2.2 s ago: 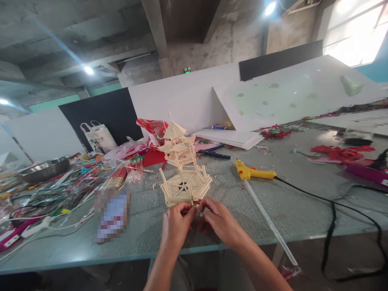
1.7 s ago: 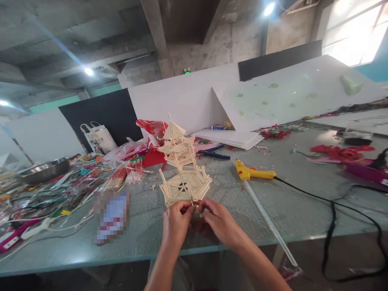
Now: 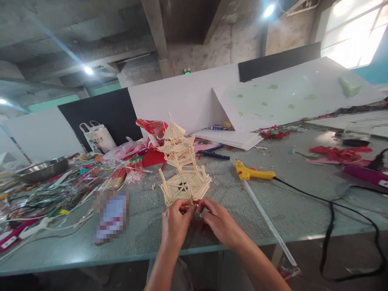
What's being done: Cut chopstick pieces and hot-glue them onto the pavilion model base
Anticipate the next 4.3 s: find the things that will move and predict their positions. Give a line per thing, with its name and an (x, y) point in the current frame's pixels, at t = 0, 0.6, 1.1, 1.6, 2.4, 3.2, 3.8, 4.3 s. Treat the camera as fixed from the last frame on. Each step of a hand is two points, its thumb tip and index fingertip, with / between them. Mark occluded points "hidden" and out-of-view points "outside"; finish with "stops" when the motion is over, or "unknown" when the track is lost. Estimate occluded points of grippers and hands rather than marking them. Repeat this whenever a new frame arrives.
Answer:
left hand: (193, 205)/(191, 205) (186, 205)/(188, 211) (185, 206)/(187, 213) (186, 205)/(189, 212) (190, 205)/(191, 207) (188, 203)/(191, 208) stops

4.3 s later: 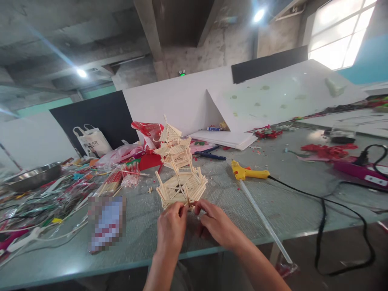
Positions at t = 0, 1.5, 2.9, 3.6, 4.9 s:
right hand: (204, 221)/(198, 215) (197, 197)/(191, 188) (191, 202)/(187, 202) (210, 216)/(200, 205) (203, 223)/(193, 217)

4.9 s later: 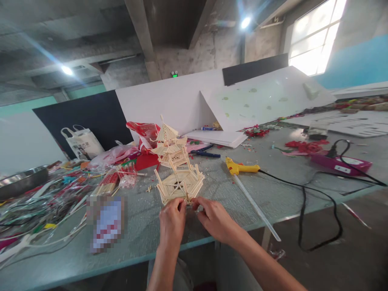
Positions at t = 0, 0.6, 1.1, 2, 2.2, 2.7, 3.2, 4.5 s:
hexagonal chopstick pavilion base: (179, 185) (179, 185) (179, 185) (179, 185) (180, 186) (181, 186) (185, 191) (186, 194)
left hand: (183, 202)/(186, 204) (183, 202)/(187, 205) (183, 202)/(186, 205) (154, 194)/(157, 191) (160, 188)/(159, 190) (159, 177)/(158, 176) (163, 184)/(163, 187) (168, 205)/(166, 204)
right hand: (204, 214)/(194, 210) (204, 215)/(194, 211) (203, 214)/(192, 210) (199, 209)/(197, 209) (198, 209)/(196, 211) (197, 212)/(196, 217) (211, 213)/(207, 215) (216, 192)/(215, 197)

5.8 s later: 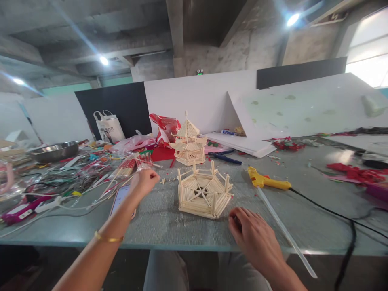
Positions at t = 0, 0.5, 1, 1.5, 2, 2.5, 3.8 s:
hexagonal chopstick pavilion base: (202, 194) (202, 194) (202, 194) (202, 194) (202, 194) (202, 194) (194, 194)
left hand: (158, 177)/(156, 180) (165, 182)/(161, 180) unknown
right hand: (231, 219)/(232, 223) (234, 221)/(233, 225) (235, 222)/(233, 226) (235, 222)/(233, 226) (239, 223)/(236, 225) (241, 220)/(233, 219) (234, 222)/(224, 217)

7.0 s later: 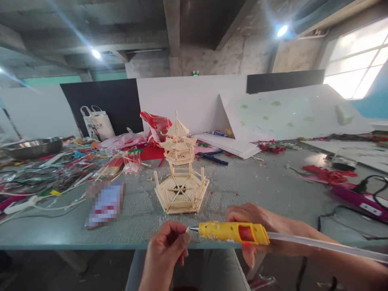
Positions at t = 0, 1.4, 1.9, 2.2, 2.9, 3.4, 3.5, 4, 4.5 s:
yellow hot glue gun: (233, 232) (245, 176) (249, 178) (250, 178) (253, 179) stops
short chopstick piece: (187, 230) (154, 224) (159, 211) (162, 210) (163, 210) stops
left hand: (190, 231)/(185, 235) (155, 230)/(155, 230) (159, 212)/(156, 215) (160, 212)/(159, 216) stops
right hand: (236, 236)/(248, 239) (248, 181)/(249, 180) (254, 183)/(253, 182) (254, 182)/(255, 178) (193, 254)/(188, 262) (175, 237)/(173, 243) (175, 237)/(173, 242) (176, 240)/(174, 244) (175, 241)/(174, 245)

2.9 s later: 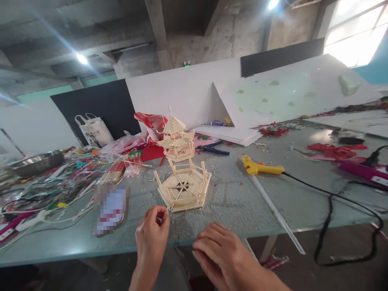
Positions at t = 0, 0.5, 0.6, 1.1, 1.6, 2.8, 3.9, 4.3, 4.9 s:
right hand: (200, 251)/(196, 260) (182, 236)/(180, 241) stops

